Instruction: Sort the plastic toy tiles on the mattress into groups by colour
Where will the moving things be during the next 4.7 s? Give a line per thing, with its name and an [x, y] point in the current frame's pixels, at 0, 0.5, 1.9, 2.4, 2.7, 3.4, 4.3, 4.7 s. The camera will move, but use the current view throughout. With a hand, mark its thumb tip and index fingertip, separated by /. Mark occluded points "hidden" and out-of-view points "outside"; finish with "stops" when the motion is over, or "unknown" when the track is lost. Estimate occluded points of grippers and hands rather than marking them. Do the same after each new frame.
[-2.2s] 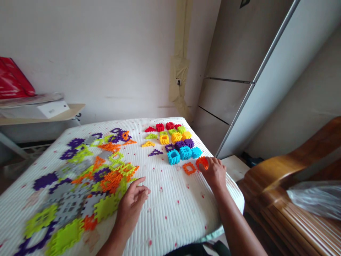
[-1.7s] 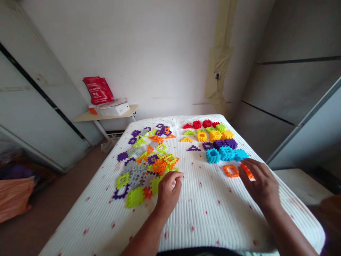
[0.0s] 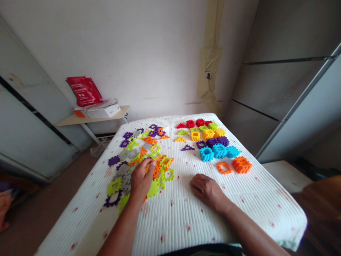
orange square frame tile: [152, 167] [187, 176] [224, 167] [224, 166] [224, 166] [224, 166] [224, 166] hidden
orange square frame tile: hidden [153, 170] [153, 170] [153, 170] [153, 170] [174, 166] [204, 168] [224, 165]
left hand: [153, 163]/[155, 162] [181, 172]/[184, 179] [186, 175]/[188, 178] [174, 175]/[177, 172] [150, 174]/[152, 172] [172, 169]/[169, 168] [187, 173]/[185, 173] [186, 173]/[186, 175]
right hand: [193, 186]/[192, 191] [192, 190]/[193, 172] [225, 170]/[227, 169] [216, 172]/[214, 168] [208, 179]/[208, 183] [205, 178]/[202, 171] [206, 174]/[206, 168] [225, 170]/[228, 165]

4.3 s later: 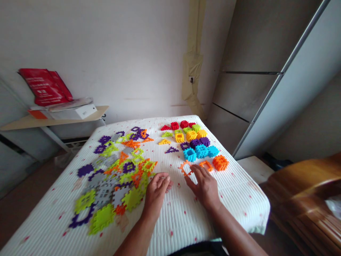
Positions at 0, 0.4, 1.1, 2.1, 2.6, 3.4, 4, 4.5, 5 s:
orange square frame tile: [186, 169] [206, 165] stops
orange triangle tile: [142, 166] [142, 166] [142, 166] [142, 166] [142, 163] [191, 170] stops
orange triangle tile: hidden hidden [155, 166] [155, 166] [155, 166] [155, 166] [155, 166] [146, 161] [147, 159]
left hand: [170, 176]/[169, 176] [169, 176]/[170, 178] [169, 176]/[170, 179] [142, 168]/[139, 164] [142, 166]/[139, 164] [189, 174]/[188, 168] [179, 172]/[181, 167] [143, 166]/[144, 160] [148, 162]/[143, 163]
right hand: [189, 175]/[189, 169] [207, 169]/[209, 165] [207, 170]/[208, 166] [171, 184]/[172, 190] [171, 185]/[172, 189] [206, 170]/[207, 177] [202, 174]/[205, 182] [201, 176]/[203, 183] [200, 176]/[203, 184]

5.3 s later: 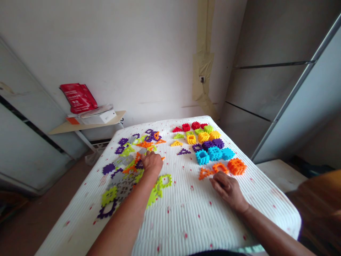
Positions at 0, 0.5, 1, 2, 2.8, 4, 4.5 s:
orange triangle tile: [161, 159] [177, 163] [191, 175] [186, 172] [187, 174] [206, 172] [207, 171]
left hand: [160, 160]/[159, 162] [174, 160]/[176, 166] [176, 170]/[183, 165] [185, 164]/[186, 166] [179, 178]/[180, 181] [200, 177]/[199, 179] [200, 176]/[199, 177]
right hand: [213, 179]/[216, 187] [213, 180]/[216, 187] [213, 180]/[216, 187] [213, 180]/[216, 188] [214, 179]/[217, 187] [221, 174]/[222, 181] [220, 176]/[221, 181]

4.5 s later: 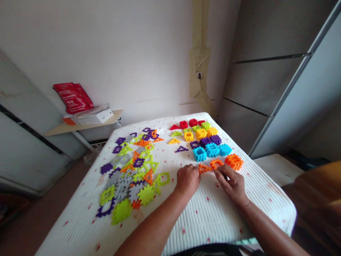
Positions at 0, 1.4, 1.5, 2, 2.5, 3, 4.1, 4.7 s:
orange triangle tile: [149, 176] [150, 174] [149, 173] [152, 177] [155, 172] [188, 174] [203, 167] [203, 167]
left hand: [197, 173]/[196, 174] [152, 176]/[144, 180] [152, 176]/[145, 179] [149, 176]/[147, 180] [149, 173]/[150, 175] [182, 172]/[183, 170] [199, 170]/[195, 170] [200, 171]/[196, 171]

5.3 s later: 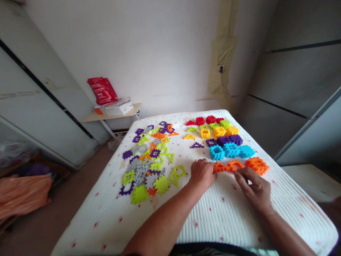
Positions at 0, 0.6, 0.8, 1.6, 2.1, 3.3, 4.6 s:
lime green solid square tile: [161, 185] [161, 185] [161, 185] [155, 175] [159, 160] [160, 157] [160, 157]
grey solid square tile: [152, 181] [152, 181] [152, 181] [152, 181] [152, 181] [141, 169] hidden
left hand: [215, 172]/[212, 169] [143, 178]/[148, 175] [147, 175]/[150, 175] [148, 169]/[153, 169] [139, 167]/[142, 163] [142, 173]/[142, 163] [140, 172]/[143, 171]
right hand: [237, 174]/[238, 179] [223, 182]/[223, 185] [193, 207]/[187, 206] [162, 185]/[161, 175] [163, 163]/[165, 168] [157, 174]/[160, 175] [159, 169]/[158, 165]

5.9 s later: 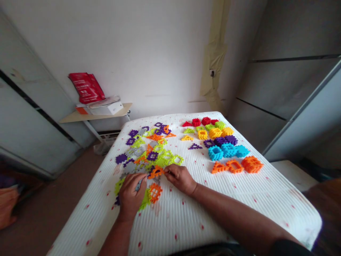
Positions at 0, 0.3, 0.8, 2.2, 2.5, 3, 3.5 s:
orange triangle tile: [156, 172] [162, 174] [173, 165] [219, 166] stops
left hand: [145, 179]/[148, 176] [154, 181]/[157, 177] [164, 176]/[166, 175] [211, 170]/[214, 174] [211, 169]/[214, 173] stops
right hand: [166, 174]/[164, 174] [174, 175]/[172, 176] [188, 189]/[186, 190] [226, 202]/[232, 208] stops

